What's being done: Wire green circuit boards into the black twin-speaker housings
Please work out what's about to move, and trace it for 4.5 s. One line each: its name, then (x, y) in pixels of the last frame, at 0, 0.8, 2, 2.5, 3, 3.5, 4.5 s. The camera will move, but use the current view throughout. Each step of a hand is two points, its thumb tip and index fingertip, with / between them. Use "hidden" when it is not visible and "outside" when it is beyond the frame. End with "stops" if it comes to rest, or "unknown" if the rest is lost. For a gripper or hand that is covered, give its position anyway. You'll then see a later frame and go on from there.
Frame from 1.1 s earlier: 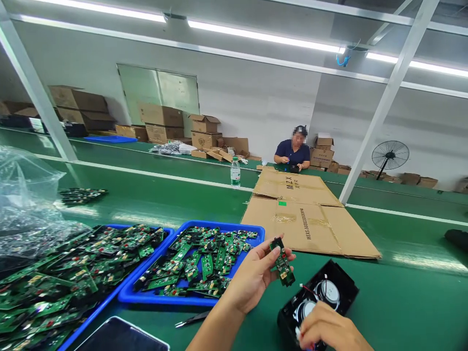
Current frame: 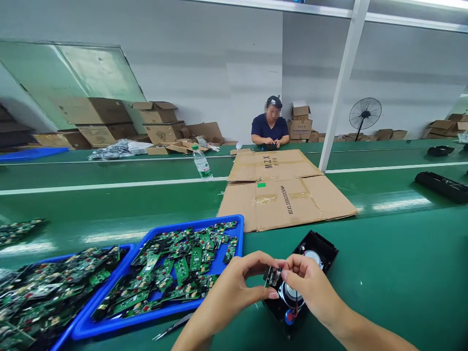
green circuit board: (271, 278) (279, 282) (278, 318) (274, 263) (279, 265) (283, 273) (284, 274)
left hand: (279, 296)/(282, 272) (280, 295)/(287, 279) (289, 299)/(285, 297) (280, 264)/(278, 260) (280, 266)/(283, 265) (283, 273)/(290, 272) (279, 270)/(285, 273)
right hand: (278, 271)/(288, 279) (281, 271)/(292, 275) (304, 307)/(303, 311) (296, 265)/(297, 267) (290, 276)/(289, 288) (292, 283)/(295, 294) (288, 279)/(287, 279)

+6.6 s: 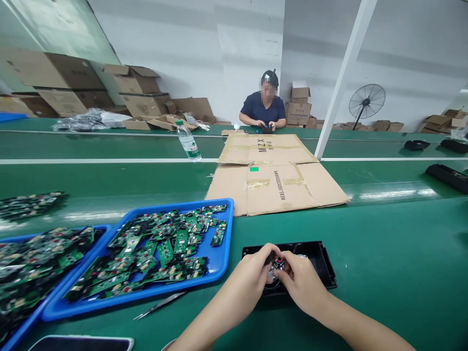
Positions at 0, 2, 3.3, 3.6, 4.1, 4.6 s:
black twin-speaker housing: hidden (272, 166) (275, 217) (293, 234) (314, 266) (314, 266)
green circuit board: hidden hidden hidden (188, 224) (239, 249) (268, 263)
left hand: (271, 262)/(282, 261) (200, 236)/(195, 228) (181, 229)/(176, 226) (195, 224)/(200, 217) (245, 261)/(251, 232) (254, 269)/(276, 247)
right hand: (279, 270)/(274, 267) (355, 199)/(352, 190) (290, 226)/(279, 223) (292, 245)/(291, 249) (282, 268)/(274, 263) (277, 258)/(273, 263)

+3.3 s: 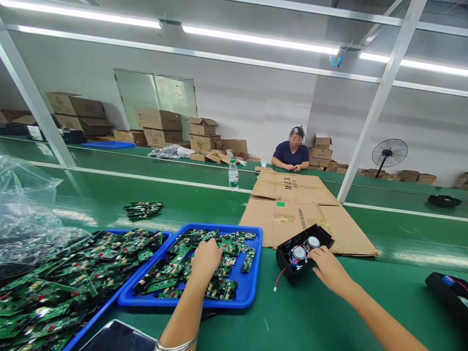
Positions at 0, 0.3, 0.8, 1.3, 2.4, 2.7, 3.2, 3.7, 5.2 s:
black twin-speaker housing: (304, 252) (320, 275) (343, 308) stops
green circuit board: hidden (237, 242) (282, 269) (307, 286) (281, 259) (287, 265) (296, 276) (297, 277) (328, 303)
left hand: (224, 247)/(220, 244) (243, 243)/(244, 238) (287, 281)/(292, 256) (295, 289)/(315, 272) (284, 262)/(284, 246) (290, 255)/(289, 252) (300, 273)/(301, 265) (307, 278)/(306, 273) (334, 312)/(331, 297)
right hand: (317, 265)/(307, 260) (318, 287)/(318, 292) (317, 296)/(310, 289) (315, 284)/(311, 288) (286, 322)/(278, 311) (303, 276)/(298, 274) (304, 275)/(299, 283) (304, 277)/(297, 285) (344, 309)/(338, 318)

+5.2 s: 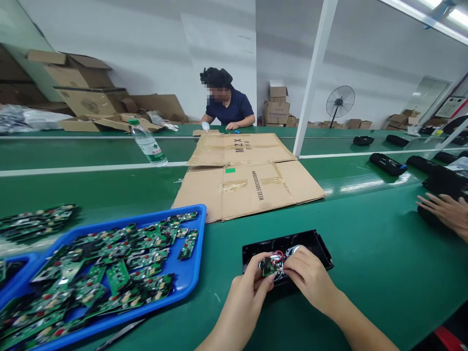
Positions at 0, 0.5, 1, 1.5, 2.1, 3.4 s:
left hand: (276, 274)/(275, 258) (276, 273)/(274, 259) (269, 279)/(283, 265) (271, 278)/(278, 266) (272, 270)/(267, 261) (275, 279)/(279, 271)
right hand: (287, 265)/(282, 274) (286, 273)/(283, 283) (281, 272)/(276, 270) (282, 265)/(278, 257) (293, 259)/(290, 262) (281, 268)/(282, 274)

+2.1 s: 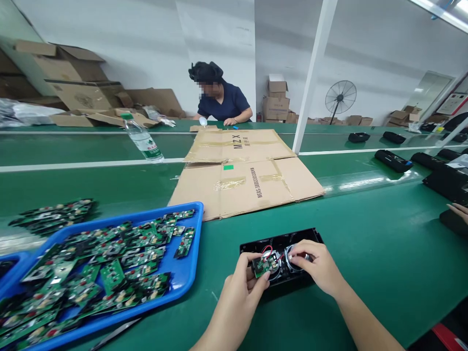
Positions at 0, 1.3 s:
green circuit board: (265, 264) (271, 272)
left hand: (270, 270)/(265, 261) (273, 279)/(277, 271)
right hand: (291, 258)/(289, 261) (280, 267)/(280, 273)

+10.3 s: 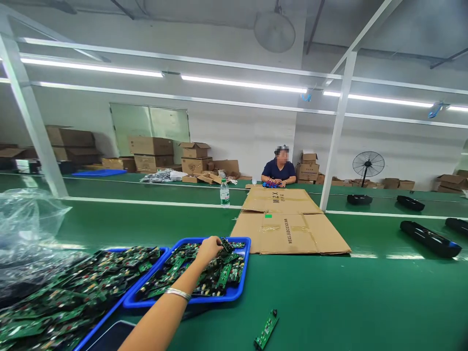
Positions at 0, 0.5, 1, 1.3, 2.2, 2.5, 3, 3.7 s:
green circuit board: hidden (204, 248) (263, 305) (273, 325) (280, 343) (280, 333) (287, 326) (286, 331)
left hand: (223, 242)/(221, 238) (207, 244)/(203, 243) (259, 279)/(259, 275) (277, 302)/(282, 307) (286, 316)/(287, 322) (288, 322)/(289, 316) (289, 323)/(293, 316) (290, 325)/(290, 321)

